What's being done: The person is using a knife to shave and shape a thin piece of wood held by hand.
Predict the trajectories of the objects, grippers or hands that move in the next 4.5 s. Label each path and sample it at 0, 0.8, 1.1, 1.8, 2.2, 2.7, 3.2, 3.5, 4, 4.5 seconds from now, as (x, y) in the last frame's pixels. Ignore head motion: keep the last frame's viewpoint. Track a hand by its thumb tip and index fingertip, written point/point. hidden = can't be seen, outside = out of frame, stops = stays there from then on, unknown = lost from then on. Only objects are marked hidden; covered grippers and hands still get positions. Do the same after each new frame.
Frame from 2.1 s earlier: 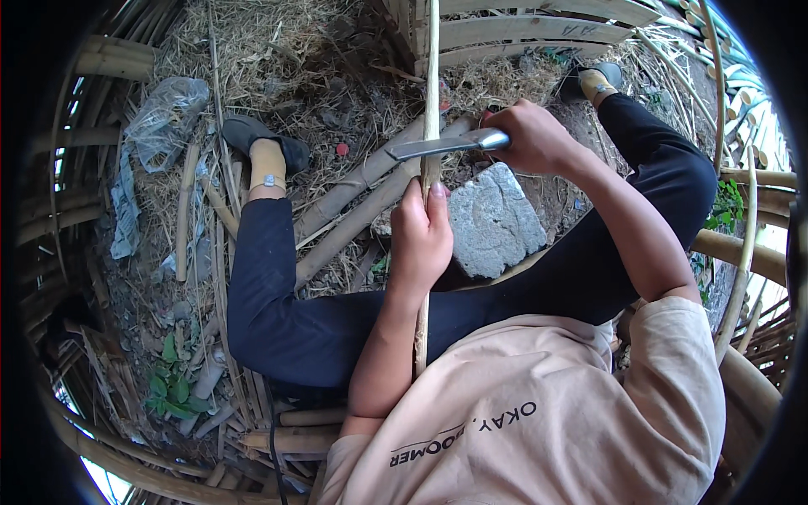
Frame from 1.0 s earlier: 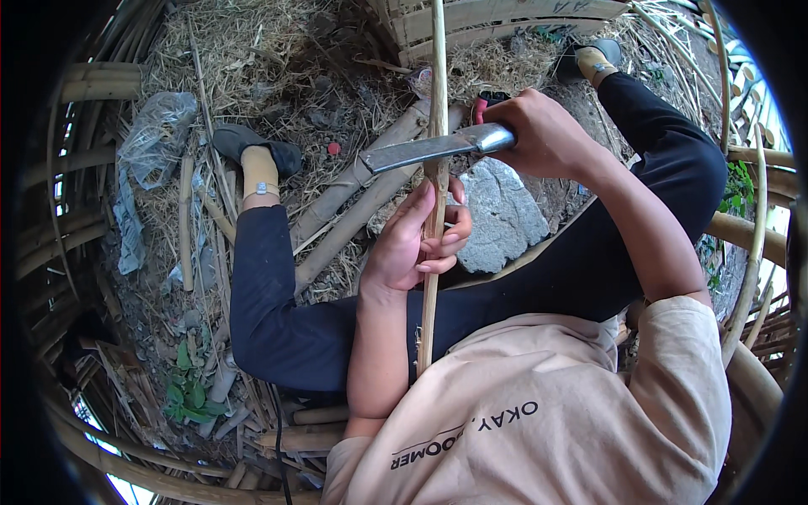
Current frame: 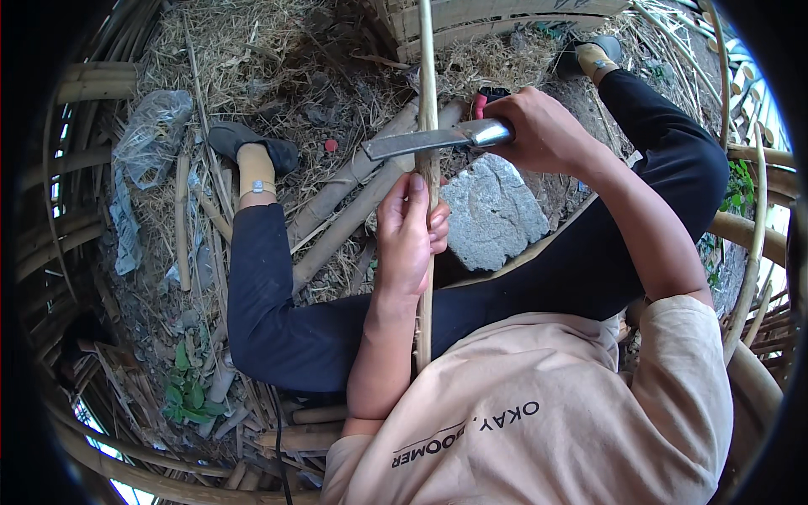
large knife with metal handle: (457, 135) (459, 135) (460, 135) (459, 136) (459, 135) (462, 117) (451, 136) (460, 114) (486, 82) (504, 85)
right hand: (494, 145)/(499, 131) (499, 145)/(495, 136) (500, 145)/(496, 136) (499, 143)/(494, 131) (497, 142)/(492, 128) (497, 127)/(493, 115) (490, 139)/(486, 130) (497, 114)/(496, 102) (503, 98)/(502, 95) (520, 106)/(509, 91)

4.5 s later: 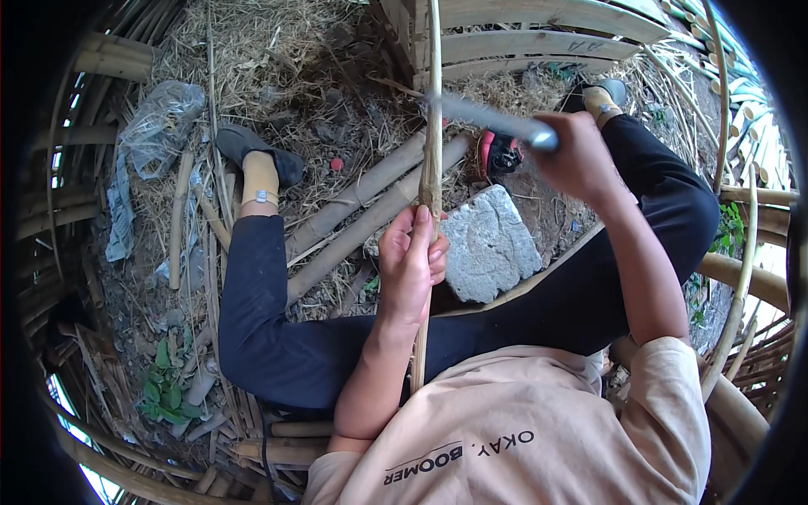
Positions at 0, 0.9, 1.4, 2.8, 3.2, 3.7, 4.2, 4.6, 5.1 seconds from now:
long thin wooden stick: (431, 187) (429, 190) (439, 196) (460, 202) (457, 203) (500, 217) (469, 211) (470, 216) (460, 206)
large knife with metal handle: (518, 126) (546, 79) (476, 157) (522, 89) (495, 121) (584, 68) (522, 94) (513, 79) (524, 122)
left hand: (422, 208)/(444, 217) (429, 212)/(443, 218) (436, 215)/(446, 224) (450, 221)/(472, 235) (448, 220)/(471, 233) (484, 240)/(502, 256) (451, 224)/(476, 241) (457, 235)/(478, 254) (446, 228)/(469, 244)
right hand: (531, 149)/(522, 133) (544, 103)/(551, 102) (503, 164)/(504, 152) (535, 120)/(532, 110) (522, 134)/(515, 120) (573, 79)/(585, 86) (534, 112)/(533, 100) (545, 94)/(546, 87) (553, 136)/(544, 124)

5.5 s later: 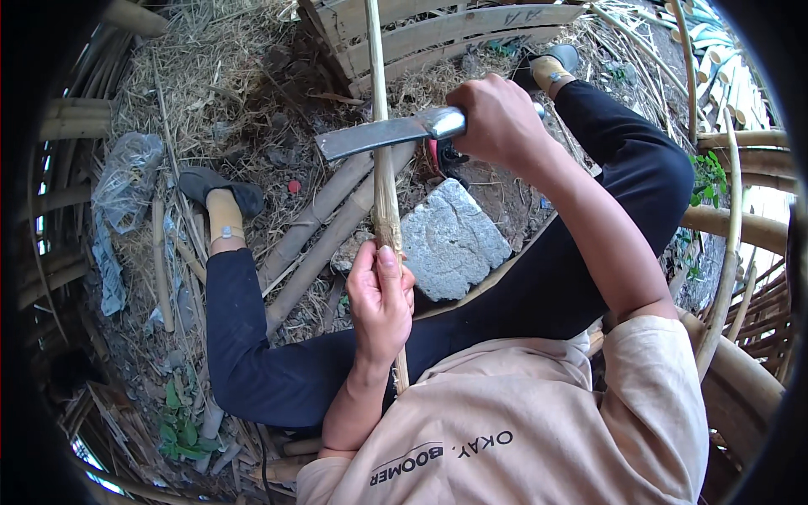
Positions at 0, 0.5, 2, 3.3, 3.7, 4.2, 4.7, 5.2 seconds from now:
long thin wooden stick: (386, 221) (356, 214) (370, 213) (382, 217) (387, 204) (388, 211) (389, 211) (396, 209)
large knife with metal handle: (419, 126) (428, 146) (452, 84) (416, 165) (500, 40) (437, 167) (478, 103) (479, 48)
left hand: (390, 249)/(405, 266) (365, 235)/(378, 242) (381, 233)/(390, 239) (387, 234)/(388, 233) (397, 234)/(394, 237) (396, 232)/(398, 238) (395, 241)/(389, 240) (404, 242)/(393, 240)
right hand: (468, 114)/(466, 100) (465, 143)/(450, 130) (457, 109)/(450, 98) (453, 158)/(450, 146) (505, 62)/(515, 61) (460, 171)/(449, 160) (465, 126)/(483, 126) (495, 69)/(501, 63)

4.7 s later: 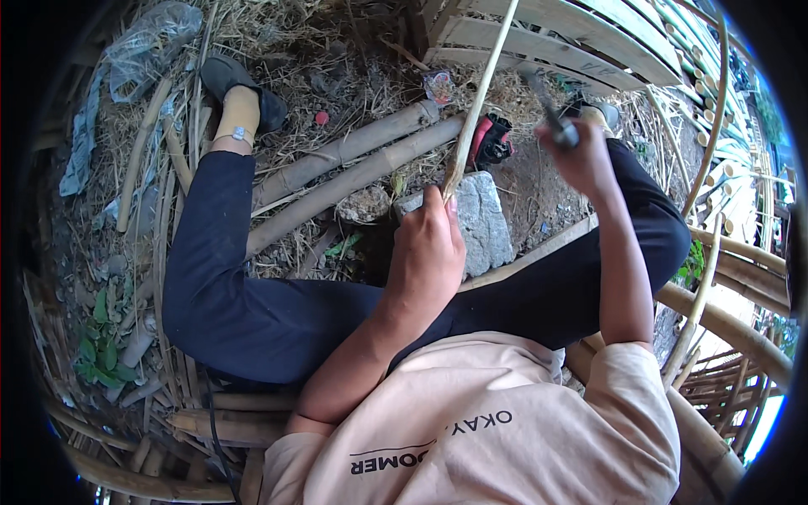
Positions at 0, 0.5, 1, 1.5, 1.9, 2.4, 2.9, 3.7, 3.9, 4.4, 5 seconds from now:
long thin wooden stick: (454, 173) (461, 174) (469, 171) (478, 172) (469, 174) (469, 178) (465, 178) (460, 179) (463, 182) stops
large knife with metal handle: (555, 120) (568, 78) (515, 151) (592, 42) (528, 118) (603, 67) (518, 133) (512, 152) (515, 139) (578, 105) (516, 128)
left hand: (452, 203)/(440, 202) (458, 207)/(443, 203) (456, 209)/(440, 200) (461, 203)/(446, 199) (458, 213)/(446, 202) (460, 210)/(447, 204) (460, 210)/(448, 202) (455, 212)/(438, 201) (458, 213)/(445, 208) (461, 215)/(453, 210) (464, 206)/(461, 214)
right hand: (538, 132)/(548, 140) (574, 100)/(578, 98) (532, 166)/(533, 160) (601, 71)/(605, 70) (543, 128)/(546, 124) (600, 83)/(611, 84) (549, 147)/(545, 140) (546, 158)/(549, 156) (547, 144)/(545, 140) (582, 123)/(581, 113) (554, 126)/(555, 124)

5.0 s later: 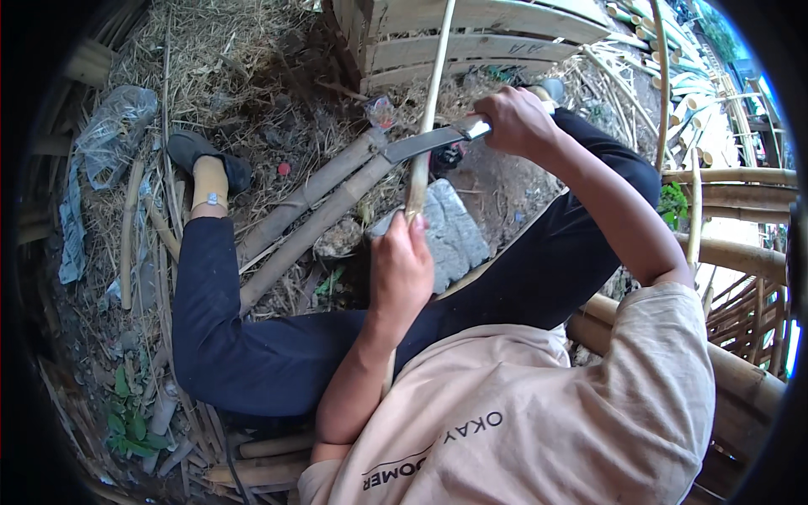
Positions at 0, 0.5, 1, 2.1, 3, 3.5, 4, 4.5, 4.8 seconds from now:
long thin wooden stick: (415, 199) (422, 183) (430, 197) (430, 189) (426, 196) (439, 204) (428, 196) (437, 206) (437, 202)
large knife with metal handle: (457, 131) (477, 119) (516, 50) (503, 86) (469, 91) (486, 97) (539, 60) (525, 47) (488, 84)
left hand: (418, 218)/(420, 225) (409, 202)/(433, 228) (422, 212)/(447, 235) (418, 205)/(450, 227) (418, 213)/(441, 234) (427, 217)/(453, 239) (423, 212)/(450, 233) (427, 221)/(452, 242) (430, 218)/(455, 239)
right hand: (491, 119)/(492, 117) (476, 134)/(499, 132) (531, 68)/(536, 71) (522, 104)/(520, 97) (506, 99)/(502, 95) (504, 111)/(502, 104) (544, 75)/(544, 71) (538, 70)/(541, 66) (502, 91)/(508, 90)

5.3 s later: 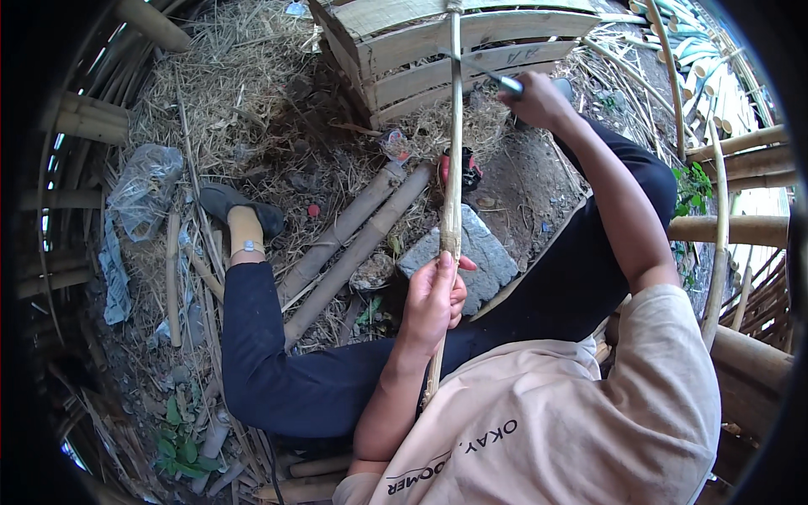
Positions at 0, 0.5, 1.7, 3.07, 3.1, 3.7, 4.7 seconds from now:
long thin wooden stick: (449, 236) (435, 239) (421, 236) (411, 238) (414, 236) (396, 231) (410, 226)
large knife with metal handle: (497, 78) (467, 102) (446, 119) (452, 120) (469, 96) (490, 101) (436, 171)
left hand: (444, 253)/(469, 269) (436, 251)/(441, 255) (417, 248)/(432, 267) (398, 245)/(427, 269) (400, 245)/(429, 269) (374, 239)/(411, 260) (406, 240)/(425, 261)
right hand: (502, 97)/(512, 95) (470, 125)/(484, 122) (455, 138)/(473, 135) (487, 138)/(486, 132) (499, 118)/(498, 113) (505, 115)/(514, 111) (466, 160)/(467, 156)

